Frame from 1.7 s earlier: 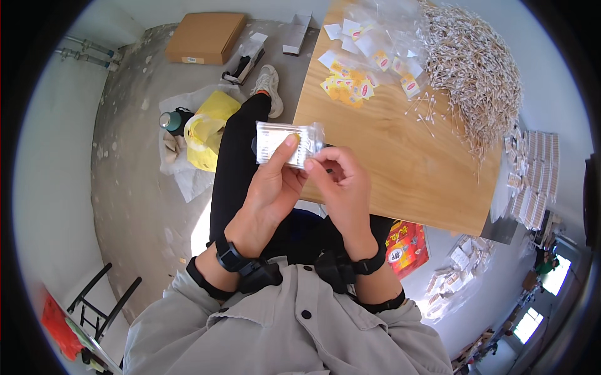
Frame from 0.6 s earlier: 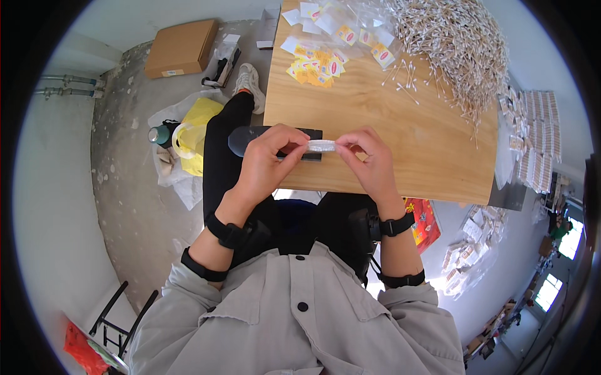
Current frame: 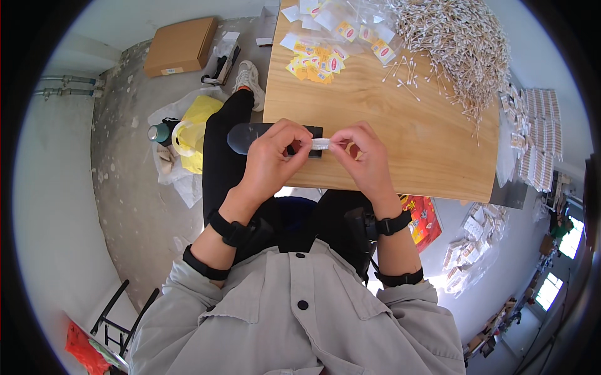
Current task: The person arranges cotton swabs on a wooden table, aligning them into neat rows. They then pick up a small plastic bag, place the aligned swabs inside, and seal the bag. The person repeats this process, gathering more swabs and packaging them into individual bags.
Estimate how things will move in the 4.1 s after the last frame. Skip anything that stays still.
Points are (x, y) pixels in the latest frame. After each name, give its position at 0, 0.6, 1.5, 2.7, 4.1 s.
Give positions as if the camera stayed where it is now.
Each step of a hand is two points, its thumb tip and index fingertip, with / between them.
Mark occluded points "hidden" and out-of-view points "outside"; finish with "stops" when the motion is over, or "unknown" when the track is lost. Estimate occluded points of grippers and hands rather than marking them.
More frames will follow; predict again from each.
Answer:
left hand: (307, 146)/(308, 142) (313, 149)/(311, 142) (312, 162)/(308, 143) outside (316, 159)/(316, 145)
right hand: (333, 145)/(335, 139) (323, 149)/(326, 145) (329, 136)/(316, 141) (336, 133)/(320, 141) (336, 138)/(317, 141)

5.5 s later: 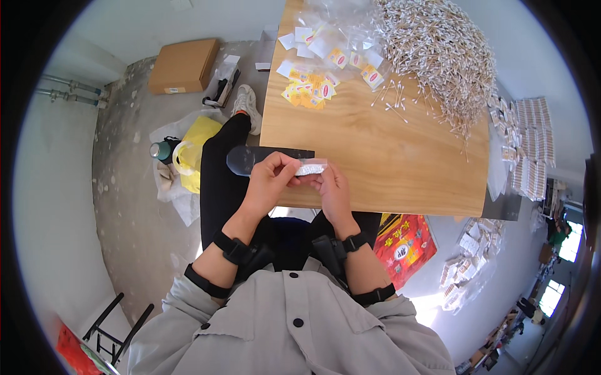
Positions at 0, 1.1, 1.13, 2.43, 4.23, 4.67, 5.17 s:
small plastic bag filled with cotton swabs: (310, 168) (306, 173) (306, 174) (301, 176) hidden hidden hidden
left hand: (298, 163)/(298, 166) (302, 166)/(298, 169) (303, 167)/(298, 170) (297, 183)/(296, 172) (285, 176)/(285, 163) (264, 175)/(265, 170) (266, 174)/(268, 170)
right hand: (326, 161)/(307, 161) (314, 166)/(304, 168) (315, 165)/(304, 168) (309, 181)/(309, 174) (513, 187)/(511, 179) outside outside

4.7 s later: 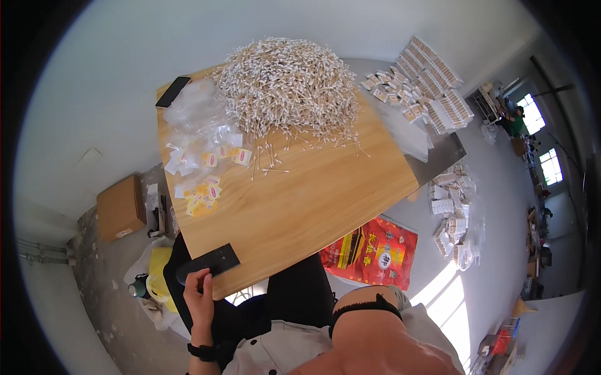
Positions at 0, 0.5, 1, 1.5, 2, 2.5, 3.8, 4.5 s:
empty clear zip bag: hidden hidden hidden hidden (231, 127) (210, 233) (215, 255) (222, 273)
left hand: (208, 277)/(207, 273) (208, 276)/(208, 272) (204, 274)/(205, 269) (204, 269)/(205, 264) (207, 266)/(207, 260) (204, 249)/(206, 245) (224, 267)/(220, 269) (233, 282)/(210, 255)
right hand: outside outside outside (216, 179)/(218, 181) (242, 133)/(240, 123) (230, 225)/(229, 217) (229, 252)/(229, 249) (228, 268)/(228, 270)

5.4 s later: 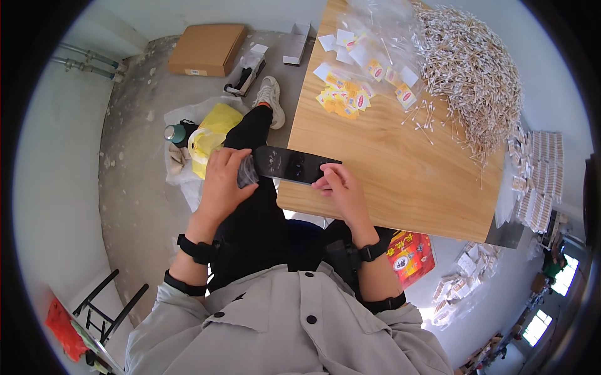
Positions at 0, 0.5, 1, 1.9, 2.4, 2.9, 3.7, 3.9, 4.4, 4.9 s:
empty clear zip bag: (247, 172) (254, 163) (283, 167) (276, 163) stops
small bunch of cotton swabs: (422, 120) (422, 120) (422, 120) (422, 120) (422, 120) (426, 114) (382, 146) (387, 146) (387, 176) (390, 175)
left hand: (252, 185)/(250, 152) (255, 176)/(266, 141) (284, 184)/(300, 148) (329, 212)/(330, 164) (376, 197)/(387, 160) (418, 154)/(426, 124) (371, 167)/(377, 135) (379, 159)/(389, 137) (373, 183)/(387, 167) (379, 185)/(388, 159)
right hand: (325, 169)/(320, 169) (325, 170)/(319, 169) (389, 248)/(373, 234) outside (426, 144)/(434, 135) (434, 135)/(435, 134) (386, 164)/(384, 158) (421, 147)/(428, 143) (441, 129)/(447, 126) (413, 151)/(418, 144)

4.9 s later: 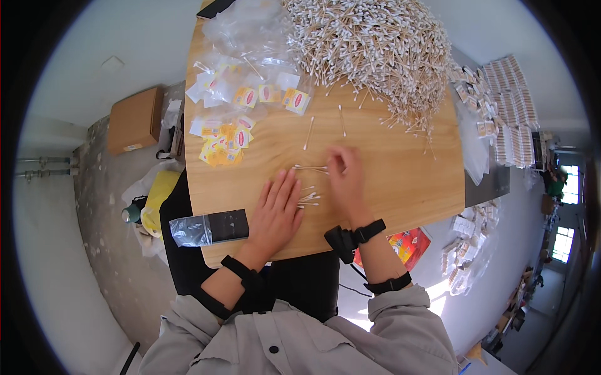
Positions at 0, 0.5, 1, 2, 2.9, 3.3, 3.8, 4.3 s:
left hand: (300, 211)/(298, 182) (300, 212)/(301, 185) (298, 214)/(296, 180) (295, 214)/(295, 184) (305, 246)/(298, 205) (302, 249)/(297, 211) (304, 248)/(294, 207) (305, 236)/(287, 188)
right hand: (328, 158)/(332, 148) (321, 131)/(333, 123) (350, 141)/(358, 136) (320, 168)/(321, 162) (326, 190)/(327, 183) (314, 198)/(317, 189) (325, 175)/(327, 170) (314, 172)/(313, 168)

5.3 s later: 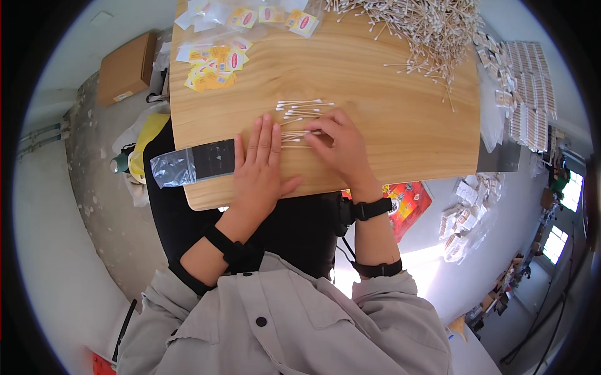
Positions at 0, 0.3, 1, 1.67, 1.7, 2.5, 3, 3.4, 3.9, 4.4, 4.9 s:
right hand: (310, 137)/(311, 130) (311, 131)/(312, 124) (317, 128)/(317, 123) (320, 126)/(320, 121) (319, 126)/(320, 121) (321, 125)/(319, 121) (319, 124)/(318, 119) (320, 132)/(318, 128) (317, 122)/(317, 116) (319, 123)/(317, 118) (319, 128)/(316, 124)

